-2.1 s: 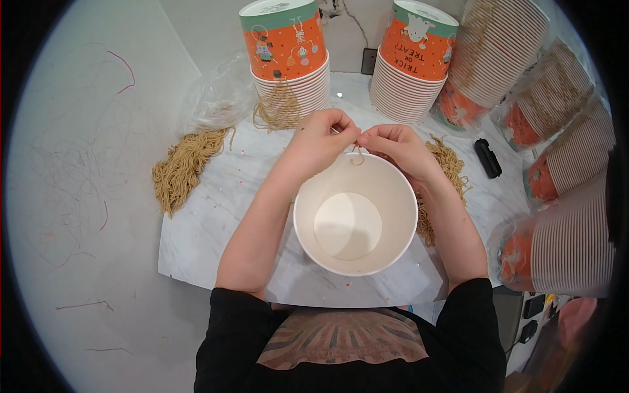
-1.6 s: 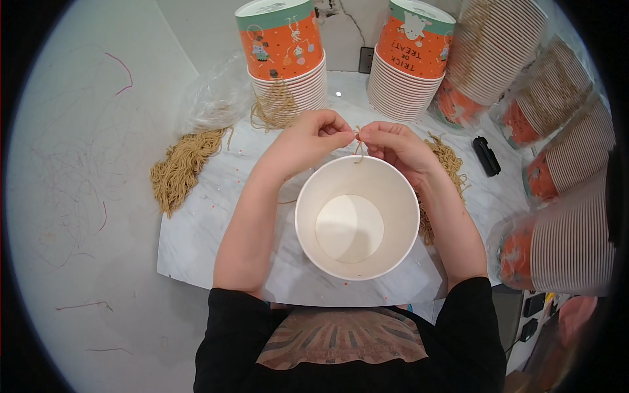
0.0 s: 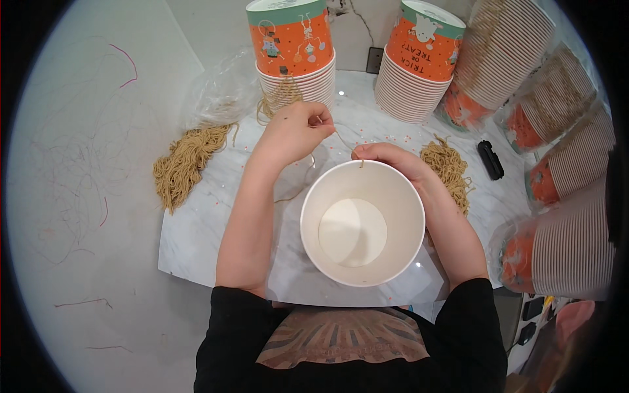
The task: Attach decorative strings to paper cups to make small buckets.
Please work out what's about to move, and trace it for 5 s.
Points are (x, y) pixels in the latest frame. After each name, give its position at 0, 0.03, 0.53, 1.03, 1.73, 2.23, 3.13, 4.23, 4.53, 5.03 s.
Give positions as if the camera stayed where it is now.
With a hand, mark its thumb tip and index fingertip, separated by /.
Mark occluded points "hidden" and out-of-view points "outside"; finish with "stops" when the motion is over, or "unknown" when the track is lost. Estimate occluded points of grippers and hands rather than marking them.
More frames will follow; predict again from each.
orange Halloween paper cup: (362, 223) (362, 223) (364, 235) (360, 238) (342, 213) (332, 189) (332, 189) (332, 189) (334, 173) (350, 174)
tan twine string: (340, 139) (340, 138) (340, 148) (359, 157) (434, 124) (431, 132) (389, 165) (419, 163) (439, 162) (381, 198)
small white stick: hidden hidden hidden hidden hidden hidden (338, 167) (353, 220) (356, 232) hidden
left hand: (329, 130)/(325, 129) (329, 130)/(325, 128) (324, 133)/(319, 134) (355, 132)/(345, 117) (331, 160)/(325, 150) (347, 136)/(346, 107) (373, 169)/(375, 162) (337, 244)/(359, 206) (339, 239)/(359, 216) (352, 218)/(361, 172)
right hand: (360, 154)/(354, 158) (360, 154)/(354, 158) (362, 164)/(359, 171) (373, 127)/(357, 142) (515, 103)/(515, 106) (451, 135)/(450, 156) (394, 170)/(391, 144) (439, 167)/(446, 162) (442, 170)/(454, 162) (399, 205)/(407, 199)

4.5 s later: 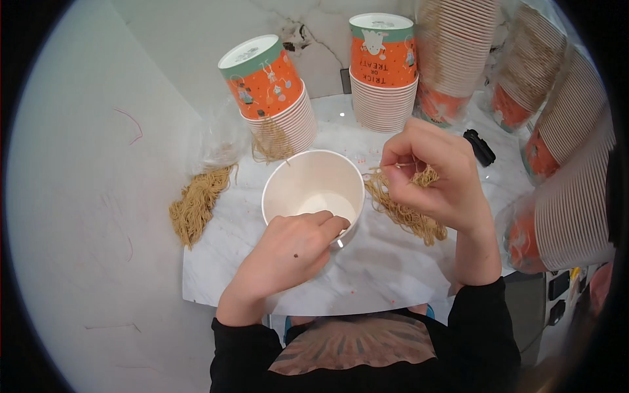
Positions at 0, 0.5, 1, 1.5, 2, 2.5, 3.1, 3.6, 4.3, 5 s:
orange Halloween paper cup: (313, 195) (319, 193) (321, 195) (323, 201) (319, 203) (333, 219) (338, 262) (362, 261) (358, 252) (357, 248)
tan twine string: (385, 167) (341, 208) (339, 205) (342, 194) (334, 194) (336, 190) (328, 200) (338, 204) (307, 182) (309, 194)
left hand: (326, 251)/(339, 228) (324, 230)/(325, 190) (330, 232)/(328, 189) (326, 210)/(336, 180) (322, 201)/(330, 191) (316, 201)/(315, 198) (316, 210)/(314, 206) (325, 207)/(323, 201) (298, 193)/(303, 164) (307, 202)/(299, 195)
right hand: (392, 173)/(398, 163) (362, 212)/(360, 205) (356, 218)/(358, 205) (359, 208)/(354, 196) (350, 210)/(350, 196) (352, 201)/(353, 190) (343, 202)/(338, 200) (347, 212)/(349, 203) (347, 199)/(343, 193) (341, 191)/(341, 188)

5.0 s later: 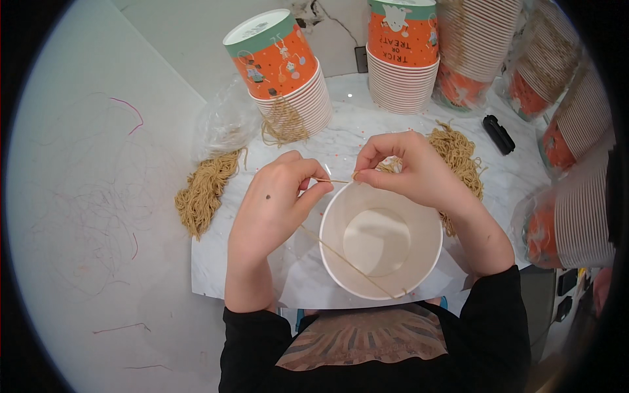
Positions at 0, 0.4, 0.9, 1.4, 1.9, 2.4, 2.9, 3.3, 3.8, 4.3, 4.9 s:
orange Halloween paper cup: (380, 239) (381, 238) (380, 240) (382, 240) (379, 243) (378, 243) (378, 242) (377, 242) (372, 239) (368, 245) (366, 246)
tan twine string: (329, 181) (335, 172) (339, 173) (340, 245) (342, 244) (342, 242) (342, 241) (344, 237) (348, 235) (343, 237) (340, 238)
left hand: (327, 189)/(318, 181) (344, 174)/(338, 167) (346, 177)/(340, 169) (343, 188)/(344, 182) (346, 182)/(346, 179) (342, 179)/(341, 174) (341, 177)/(339, 173) (342, 175)/(339, 170) (346, 165)/(345, 154) stops
right hand: (364, 178)/(364, 174) (368, 165)/(365, 160) (361, 176)/(360, 162) (365, 177)/(367, 163) (363, 184)/(368, 168) (353, 191)/(363, 181) (358, 183)/(363, 178) (357, 183)/(360, 175) (361, 173)/(365, 161) (361, 175)/(364, 166) (360, 177)/(364, 166)

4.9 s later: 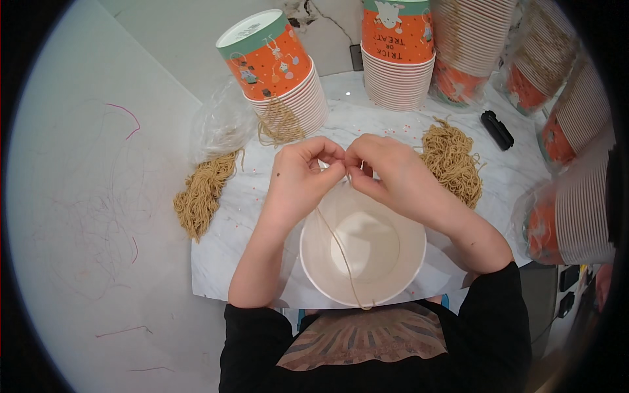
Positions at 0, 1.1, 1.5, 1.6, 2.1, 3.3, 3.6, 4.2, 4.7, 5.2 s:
tan twine string: (336, 238) (320, 237) (323, 240) (326, 240) (331, 240) (330, 230) (329, 230) (325, 228) (324, 228) (327, 233)
left hand: (337, 166)/(342, 156) (339, 156)/(338, 144) (340, 154)/(337, 139) (340, 154)/(336, 141) (341, 157)/(334, 149) (340, 156)/(341, 161) (338, 161)/(340, 164) (330, 158)/(331, 157) (326, 162)/(324, 161) (332, 161)/(332, 160)
right hand: (355, 176)/(359, 166) (354, 154)/(354, 154) (352, 154)/(352, 156) (352, 154)/(351, 155) (351, 159)/(352, 156) (351, 161)/(351, 157) (345, 172)/(352, 163) (353, 176)/(357, 169) (355, 183)/(359, 175) (346, 178)/(351, 175)

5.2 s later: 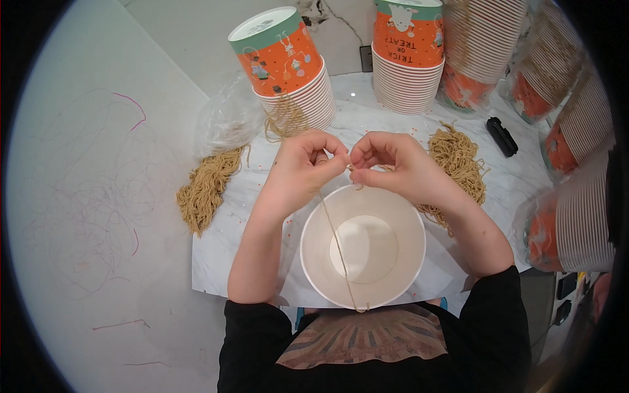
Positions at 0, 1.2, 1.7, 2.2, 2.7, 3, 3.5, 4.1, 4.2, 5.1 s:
orange Halloween paper cup: (363, 246) (363, 231) (351, 236) (349, 241) (350, 239) (352, 240) (359, 222) (279, 128) (244, 87) (262, 35)
tan twine string: (333, 231) (311, 214) (297, 237) (295, 236) (299, 228) (299, 228) (299, 228) (299, 228) (299, 228) hidden
left hand: (341, 159)/(341, 159) (319, 144)/(316, 148) (304, 158)/(296, 160) (301, 169)/(290, 169) (290, 182)/(289, 164) (316, 275)/(342, 230) (286, 228)/(305, 189) (211, 116)/(236, 99) (186, 108)/(221, 87) (171, 143)/(176, 139)
right hand: (355, 177)/(360, 175) (360, 162)/(357, 167) (360, 175)/(357, 177) (359, 183)/(357, 184) (394, 184)/(379, 171) (412, 228)/(395, 220) (403, 149)/(387, 118) (318, 193)/(273, 44) (281, 146)/(214, 20) (240, 22)/outside

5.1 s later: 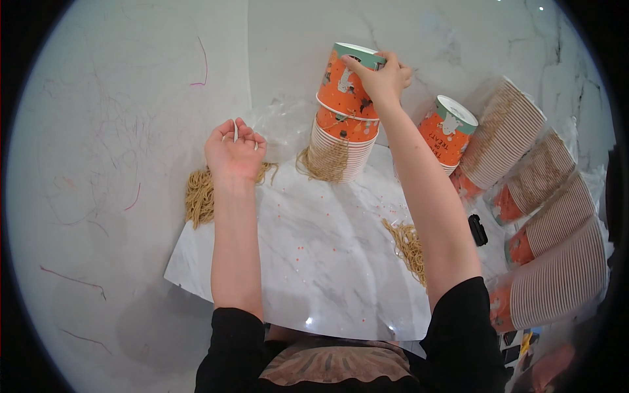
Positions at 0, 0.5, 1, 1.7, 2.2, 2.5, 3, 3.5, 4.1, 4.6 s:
orange Halloween paper cup: (352, 84) (348, 95) (348, 101) stops
orange Halloween paper cup: (447, 130) (447, 130) (447, 130) (439, 131) (443, 131) (450, 117) (458, 75) (388, 182) (369, 199) (374, 208)
small white stick: (236, 132) (235, 133) (238, 134) (233, 138) (236, 139) (236, 140) (269, 128) hidden hidden hidden
tan twine string: hidden hidden hidden hidden hidden hidden hidden hidden (414, 233) (431, 219)
left hand: (229, 123)/(231, 122) (231, 123)/(232, 122) (233, 124)/(234, 123) (228, 126)/(229, 124) (233, 125)/(233, 124) (231, 127)/(234, 125) (266, 120)/(272, 115) (374, 190)/(371, 174) (359, 231)/(355, 214) (364, 237)/(352, 206)
right hand: (343, 62)/(379, 56) (342, 81)/(377, 74) (337, 88)/(377, 79) (438, 110)/(457, 99) (452, 119)/(461, 116) (461, 104)/(472, 103) (482, 116)/(493, 111) (427, 210)/(428, 203) (417, 235)/(419, 233) (436, 216)/(438, 213)

